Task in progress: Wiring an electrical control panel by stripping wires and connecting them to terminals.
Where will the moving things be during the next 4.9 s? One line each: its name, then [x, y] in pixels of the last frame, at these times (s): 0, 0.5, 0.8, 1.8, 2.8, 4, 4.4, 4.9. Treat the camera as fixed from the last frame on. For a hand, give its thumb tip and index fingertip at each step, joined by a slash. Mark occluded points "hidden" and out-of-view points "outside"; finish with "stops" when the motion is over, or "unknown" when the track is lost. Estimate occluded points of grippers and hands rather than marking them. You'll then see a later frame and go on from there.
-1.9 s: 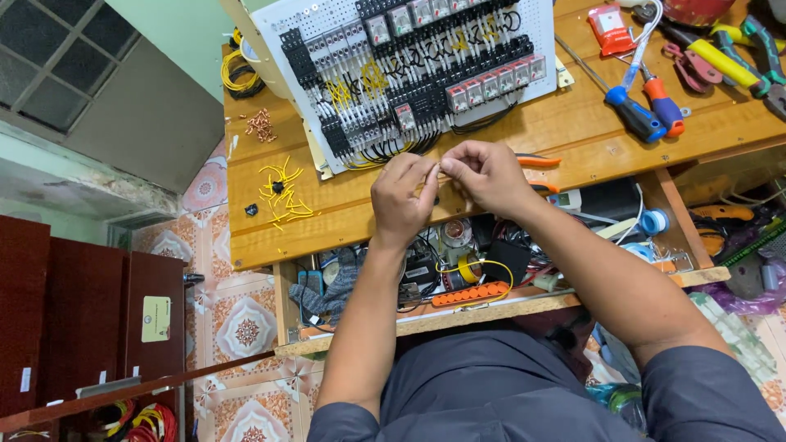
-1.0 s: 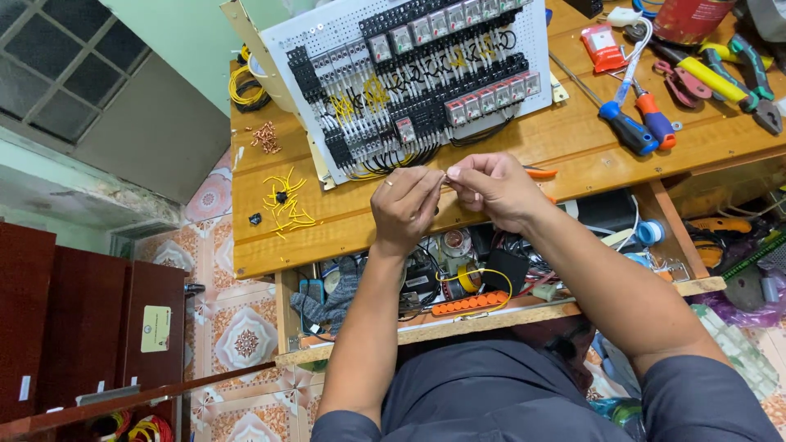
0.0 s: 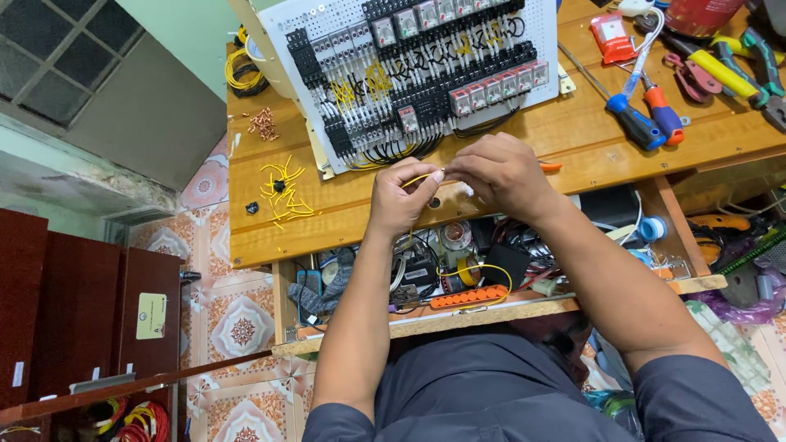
long yellow wire: [418, 179] [444, 188] [413, 172] [424, 169] [418, 179] [419, 179] [428, 179] [440, 189]
orange-handled pliers: [540, 171] [540, 171] [540, 171] [540, 171] [540, 171] [540, 171] [540, 171] [500, 181]
right hand: [450, 169]/[452, 168] [464, 171]/[467, 180] [448, 164]/[445, 141] [445, 169]/[444, 149] [450, 173]/[452, 171] [446, 164]/[446, 163] [453, 156]/[449, 158] [452, 183]/[455, 187]

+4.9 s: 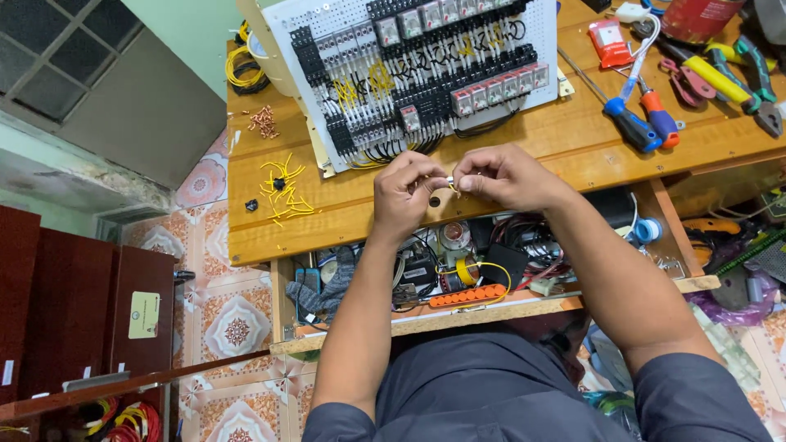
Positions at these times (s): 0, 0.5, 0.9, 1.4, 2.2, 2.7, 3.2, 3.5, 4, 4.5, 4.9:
long yellow wire: [442, 187] [383, 150] [393, 147] [395, 151] [408, 185] [412, 189] [412, 194] [409, 203] [415, 213] [425, 203] [417, 202]
orange-handled pliers: [503, 180] [484, 180] [468, 177] [462, 172] [456, 176] [459, 177] [452, 192] [441, 210] [427, 216] [465, 175] [465, 162]
left hand: [447, 174]/[445, 173] [374, 148]/[378, 144] [384, 147]/[392, 139] [385, 155]/[393, 148] [421, 165]/[427, 160] [426, 167]/[431, 162] [409, 167]/[419, 143] [411, 180]/[427, 174] [410, 168]/[420, 176] [423, 154]/[430, 151] [242, 99]/[253, 101]
right hand: [454, 181]/[457, 185] [472, 199]/[481, 172] [462, 161]/[440, 165] [459, 198]/[434, 159] [465, 197]/[437, 171] [468, 199]/[444, 171] [451, 216]/[448, 209] [438, 234]/[442, 236] [428, 240]/[429, 242] [435, 185]/[440, 164] [446, 172]/[450, 163]

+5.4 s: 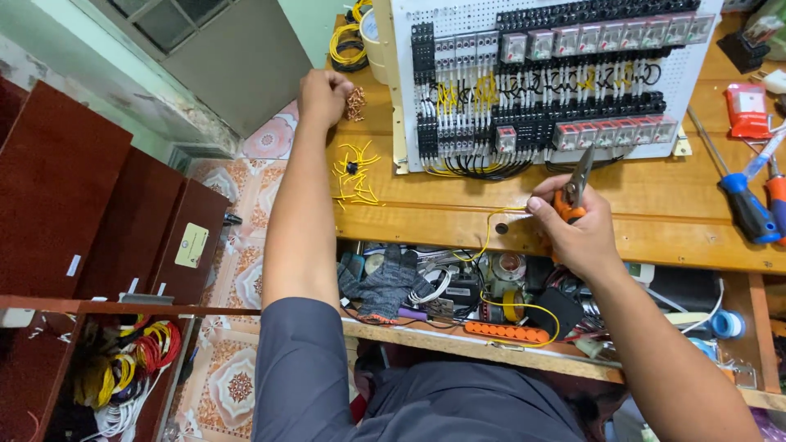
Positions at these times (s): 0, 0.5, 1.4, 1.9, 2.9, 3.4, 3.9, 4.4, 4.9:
long yellow wire: [489, 223] [506, 219] [515, 161] [547, 196] [556, 209] [524, 203] [515, 192] [489, 175] hidden
orange-handled pliers: [571, 196] [597, 189] [574, 185] [551, 217] [558, 218] [542, 216] [541, 204] [538, 195] [381, 215]
left hand: [347, 85]/[351, 89] [493, 172]/[496, 144] [510, 177]/[525, 178] [533, 210]/[539, 208] [545, 220]/[550, 222] [544, 219]/[513, 221] [535, 202]/[497, 208] [518, 184]/[490, 180] [496, 163]/[495, 160]
right hand: [532, 201]/[539, 194] [546, 195]/[555, 181] [546, 208]/[546, 173] [538, 232]/[535, 206] [558, 224]/[561, 202] [535, 235]/[535, 218] [540, 226]/[533, 204] [534, 214]/[532, 181] [377, 231]/[365, 228]

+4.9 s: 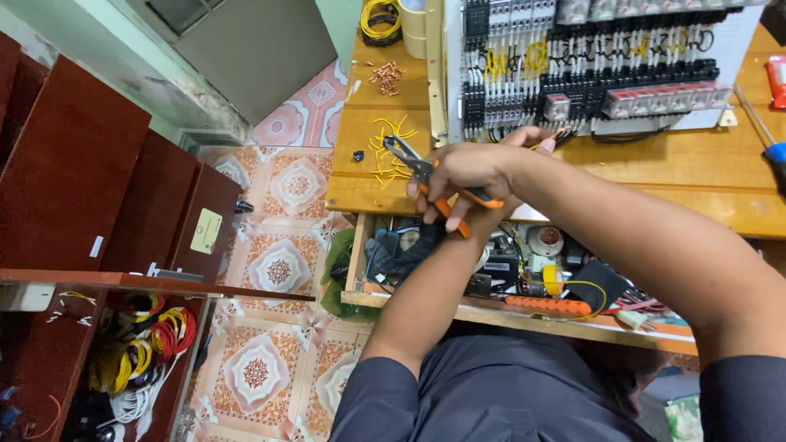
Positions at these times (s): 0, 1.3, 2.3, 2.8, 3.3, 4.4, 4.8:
orange-handled pliers: [432, 180] [690, 140] [603, 174] [599, 180] [601, 178] stops
left hand: [538, 134]/[536, 132] [581, 164]/[582, 171] [586, 163]/[594, 159] [591, 163]/[591, 164] [601, 186]/[591, 179] [598, 159]/[601, 160] [611, 190]/[582, 181]
right hand: [429, 196]/[414, 194] [626, 140]/[659, 121] [591, 186]/[589, 164] [594, 194]/[599, 179] [589, 195]/[604, 174] [592, 195]/[589, 167] [598, 192]/[603, 170]

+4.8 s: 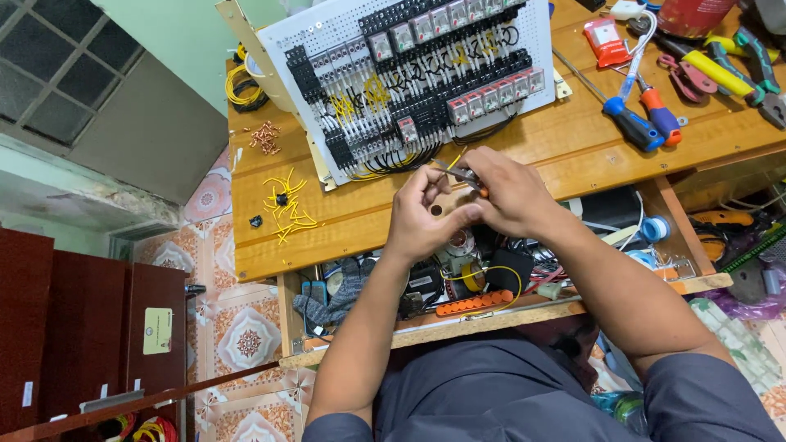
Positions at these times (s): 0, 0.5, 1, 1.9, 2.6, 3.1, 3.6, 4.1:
long yellow wire: [442, 176] [434, 182] [423, 178] [381, 181] [395, 230] [392, 226] [424, 187] [415, 184]
orange-handled pliers: [470, 180] [462, 183] [455, 175] [457, 162] [431, 228] [449, 234] [543, 243] [543, 228]
left hand: [471, 197]/[449, 194] [464, 185]/[424, 209] [449, 179]/[410, 206] [386, 156]/[376, 145] [404, 190]/[409, 164] [400, 175]/[396, 150] [437, 181]/[435, 171] [434, 179]/[426, 162]
right hand: [471, 197]/[466, 177] [459, 195]/[451, 182] [456, 190]/[444, 171] [461, 193]/[447, 178] [448, 253]/[432, 248] [464, 260]/[451, 255] [553, 267]/[544, 260] [551, 254]/[532, 248]

